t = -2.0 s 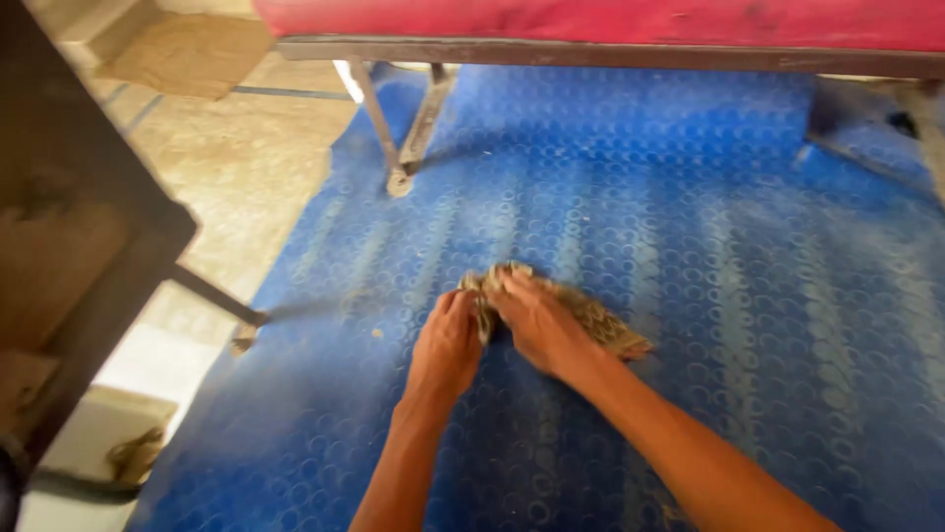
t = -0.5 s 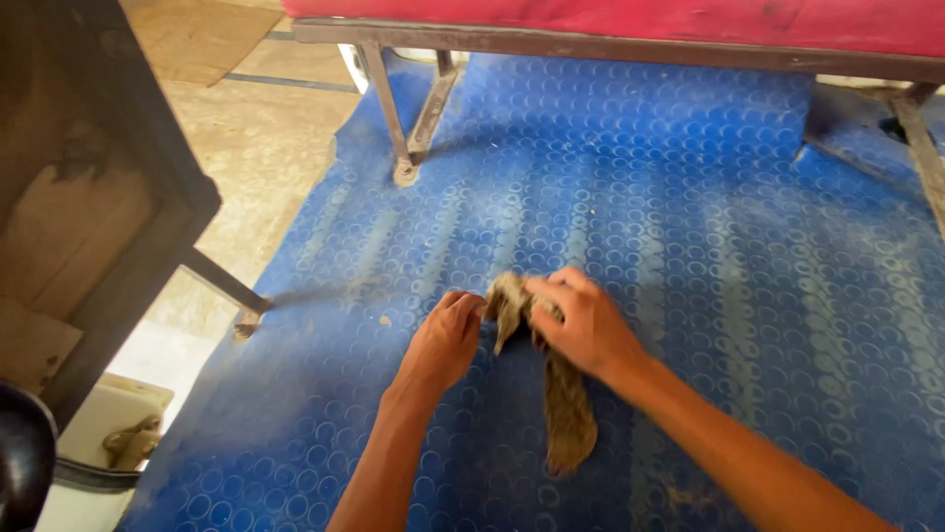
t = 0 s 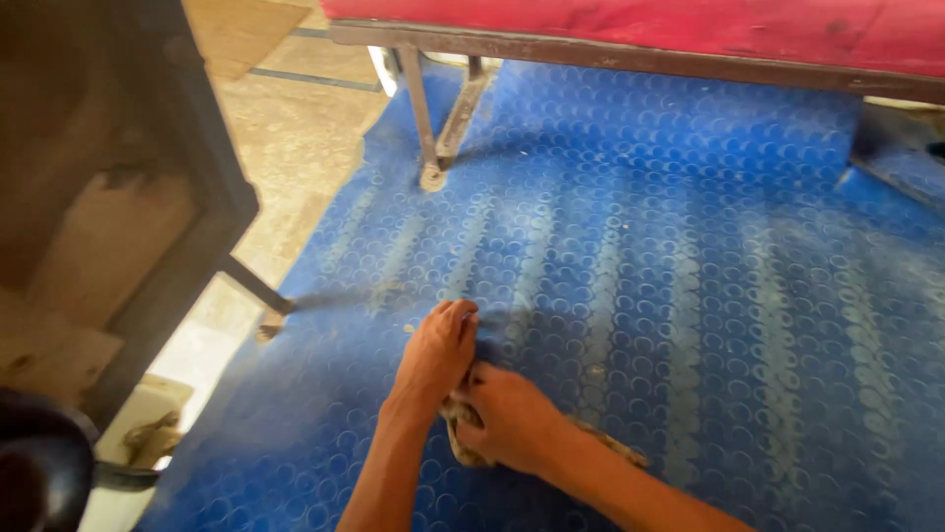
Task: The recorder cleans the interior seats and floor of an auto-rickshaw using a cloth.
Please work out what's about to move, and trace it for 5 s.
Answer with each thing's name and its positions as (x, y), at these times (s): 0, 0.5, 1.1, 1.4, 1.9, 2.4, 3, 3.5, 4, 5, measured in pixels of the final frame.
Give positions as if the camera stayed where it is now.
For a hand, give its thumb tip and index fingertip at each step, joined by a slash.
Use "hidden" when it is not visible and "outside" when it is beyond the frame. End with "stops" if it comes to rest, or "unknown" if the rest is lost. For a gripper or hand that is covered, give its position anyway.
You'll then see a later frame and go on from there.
dirty brown cloth: (475, 429) (500, 326) (445, 437) (461, 317) (381, 360) (376, 300) (380, 283) (437, 361) (322, 270) (299, 333)
left hand: (478, 315)/(478, 308) (453, 341)/(449, 321) (412, 355)/(403, 328) (399, 361)/(390, 329) (363, 352)/(359, 337) (363, 350)/(343, 325) (338, 349)/(318, 324) (332, 334)/(321, 332) (291, 338)/(277, 337) (269, 337)/(275, 343)
right hand: (464, 422)/(463, 400) (501, 306)/(501, 276) (422, 410)/(415, 385) (439, 284)/(441, 268) (396, 369)/(378, 365) (396, 320)/(380, 288) (388, 273)/(368, 244) (376, 395)/(354, 402) (354, 288)/(338, 272) (314, 346)/(295, 334)

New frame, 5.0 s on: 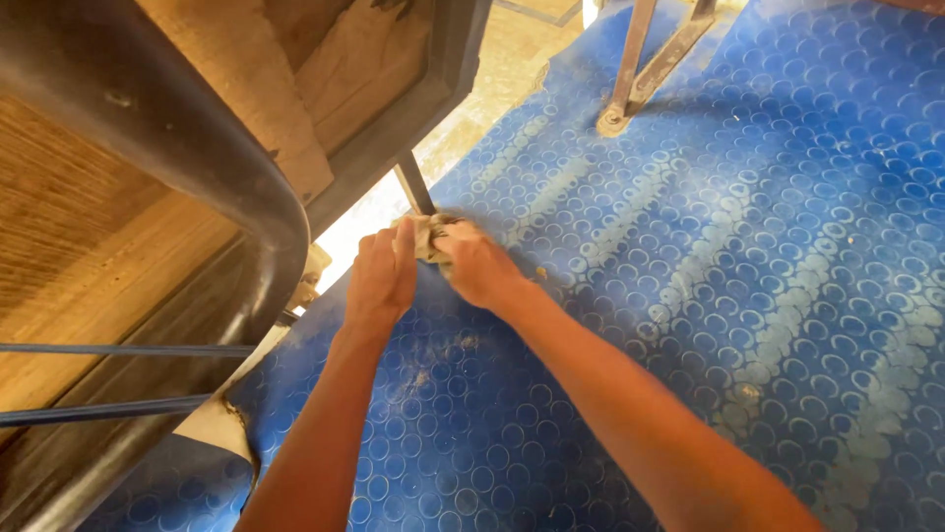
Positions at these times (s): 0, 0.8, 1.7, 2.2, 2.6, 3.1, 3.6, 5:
dirty brown cloth: (430, 238) (429, 312) (455, 326) (453, 433) (476, 416) (528, 425) (473, 496) (726, 406)
left hand: (406, 230)/(404, 240) (388, 222)/(385, 251) (456, 282)/(445, 271) (485, 276)/(476, 274) (502, 297)/(499, 280) (539, 298)/(538, 284) (565, 315)/(568, 287) (682, 358)/(699, 333)
right hand: (439, 255)/(426, 238) (336, 329)/(328, 323) (487, 336)/(460, 321) (467, 416)/(445, 399) (531, 440)/(499, 418) (547, 419)/(515, 385) (503, 527)/(487, 519) (740, 386)/(724, 357)

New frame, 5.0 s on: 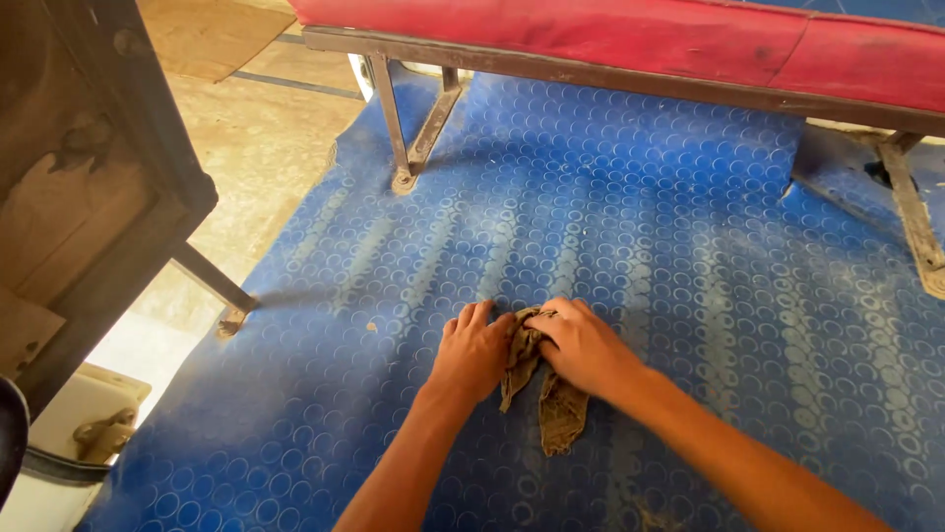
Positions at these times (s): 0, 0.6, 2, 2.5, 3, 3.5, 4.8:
dirty brown cloth: (539, 366) (583, 367) (546, 523) (632, 400) outside (663, 472) (635, 477)
left hand: (503, 341)/(509, 316) (537, 363)/(541, 325) (581, 355)/(593, 339) (599, 348)/(598, 342) (616, 365)/(606, 323) (618, 374)/(612, 329) (674, 434)/(655, 402)
right hand: (542, 346)/(527, 328) (586, 328)/(566, 310) outside/(577, 530) (666, 383)/(622, 363) outside/(563, 514) (725, 515)/(703, 472) (689, 408)/(670, 397)

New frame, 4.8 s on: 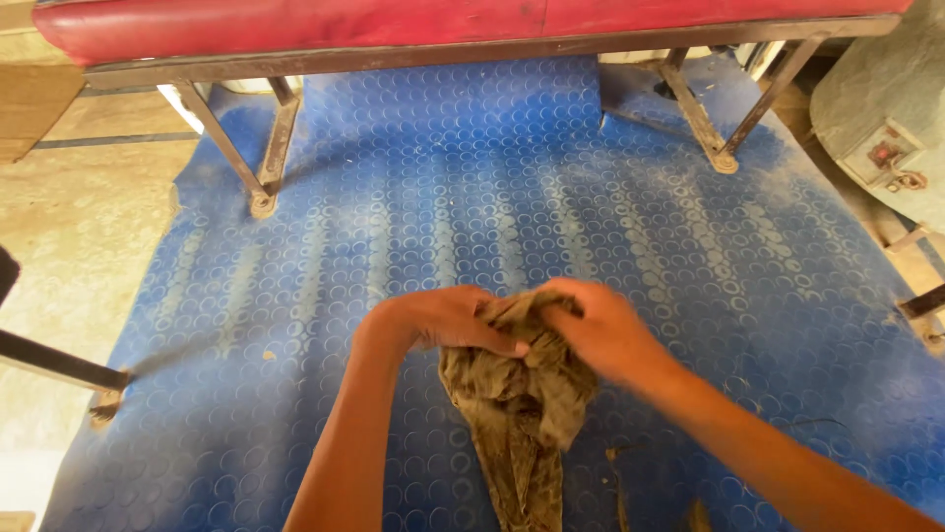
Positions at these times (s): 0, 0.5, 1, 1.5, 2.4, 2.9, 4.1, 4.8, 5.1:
dirty brown cloth: (517, 387) (505, 257) (539, 152) (506, 177) (541, 184) (528, 211) (523, 268) (477, 494) (515, 298)
left hand: (531, 338)/(523, 320) (487, 211)/(483, 205) (486, 176)/(496, 169) (495, 122)/(479, 107) (561, 121)/(554, 36) (524, 208)/(519, 181) (502, 234)/(515, 242) (505, 297)/(505, 277) (486, 297)/(486, 285)
right hand: (540, 312)/(528, 310) (583, 203)/(578, 175) (589, 192)/(572, 183) (587, 88)/(582, 84) (550, 193)/(535, 163) (552, 200)/(508, 198) (524, 271)/(508, 244) (494, 511)/(478, 501) (539, 280)/(510, 273)

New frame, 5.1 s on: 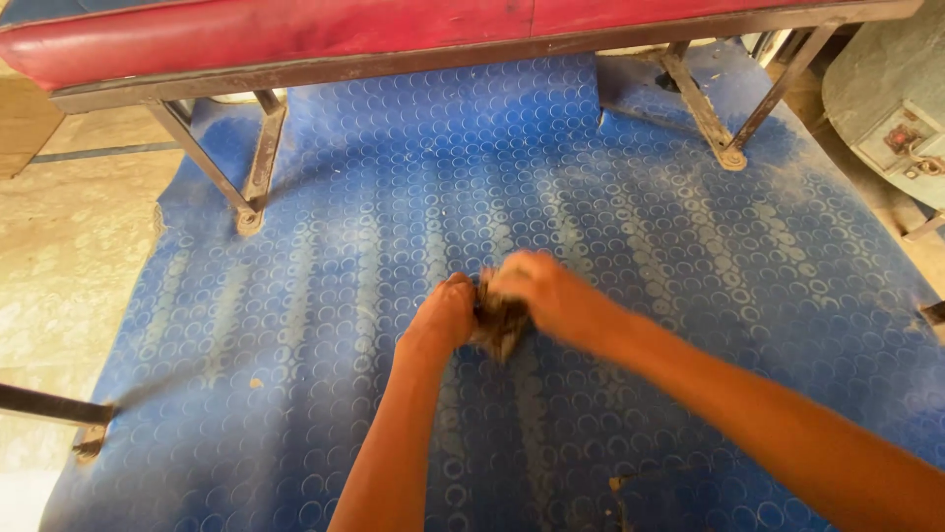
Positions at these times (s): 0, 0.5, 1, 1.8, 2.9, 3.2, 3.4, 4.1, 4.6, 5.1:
dirty brown cloth: (499, 318) (508, 453) (566, 337) (578, 492) (630, 408) (665, 340) (650, 423) (709, 356) (714, 428) (773, 351)
left hand: (472, 312)/(472, 298) (476, 311)/(491, 293) (536, 311)/(556, 281) (565, 324)/(571, 298) (608, 342)/(614, 333) (626, 330)/(632, 311) (624, 336)/(637, 317) (643, 342)/(654, 319) (685, 348)/(695, 326) (722, 341)/(732, 319)
right hand: (524, 297)/(492, 291) (538, 432)/(511, 421) (603, 326)/(574, 318) (619, 464)/(586, 450) (645, 409)/(639, 372) (679, 325)/(684, 299) (666, 415)/(643, 385) (720, 363)/(729, 330) (759, 444)/(729, 401) (784, 366)/(775, 324)

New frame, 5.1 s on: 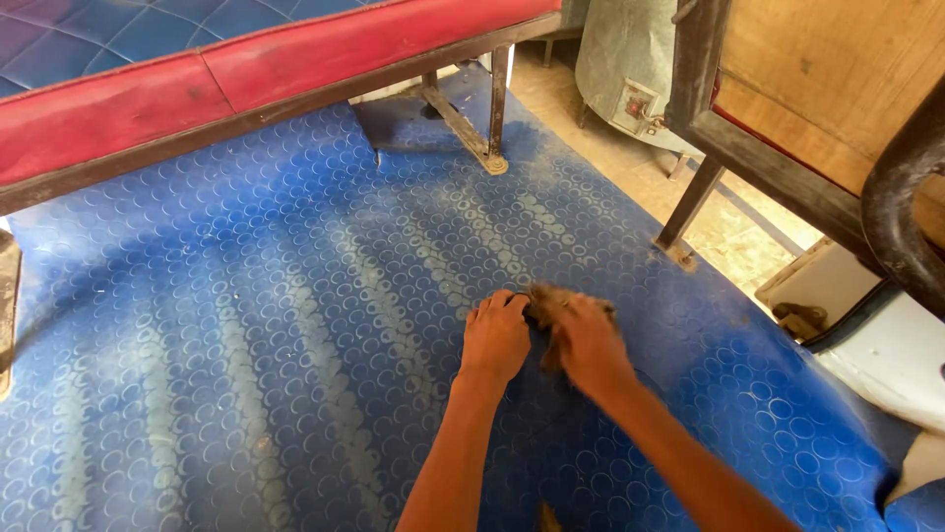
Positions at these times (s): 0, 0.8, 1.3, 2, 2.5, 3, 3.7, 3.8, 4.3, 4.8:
dirty brown cloth: (549, 318) (621, 258) (587, 343) (629, 321) (720, 293) (712, 265) hidden hidden hidden hidden
left hand: (519, 321)/(522, 299) (551, 289)/(560, 272) (565, 313)/(568, 293) (628, 280)/(617, 273) (643, 276)/(629, 274) (669, 260)/(658, 229) (728, 168)/(728, 143) (733, 181)/(730, 150) (730, 170)/(742, 134) (725, 151)/(728, 136)
right hand: (560, 327)/(544, 295) (635, 262)/(629, 231) (593, 354)/(566, 334) (629, 327)/(619, 308) (726, 289)/(729, 256) (717, 257)/(736, 233) (735, 143)/(750, 137) (735, 145)/(742, 142) (717, 137)/(725, 133) (761, 143)/(776, 137)

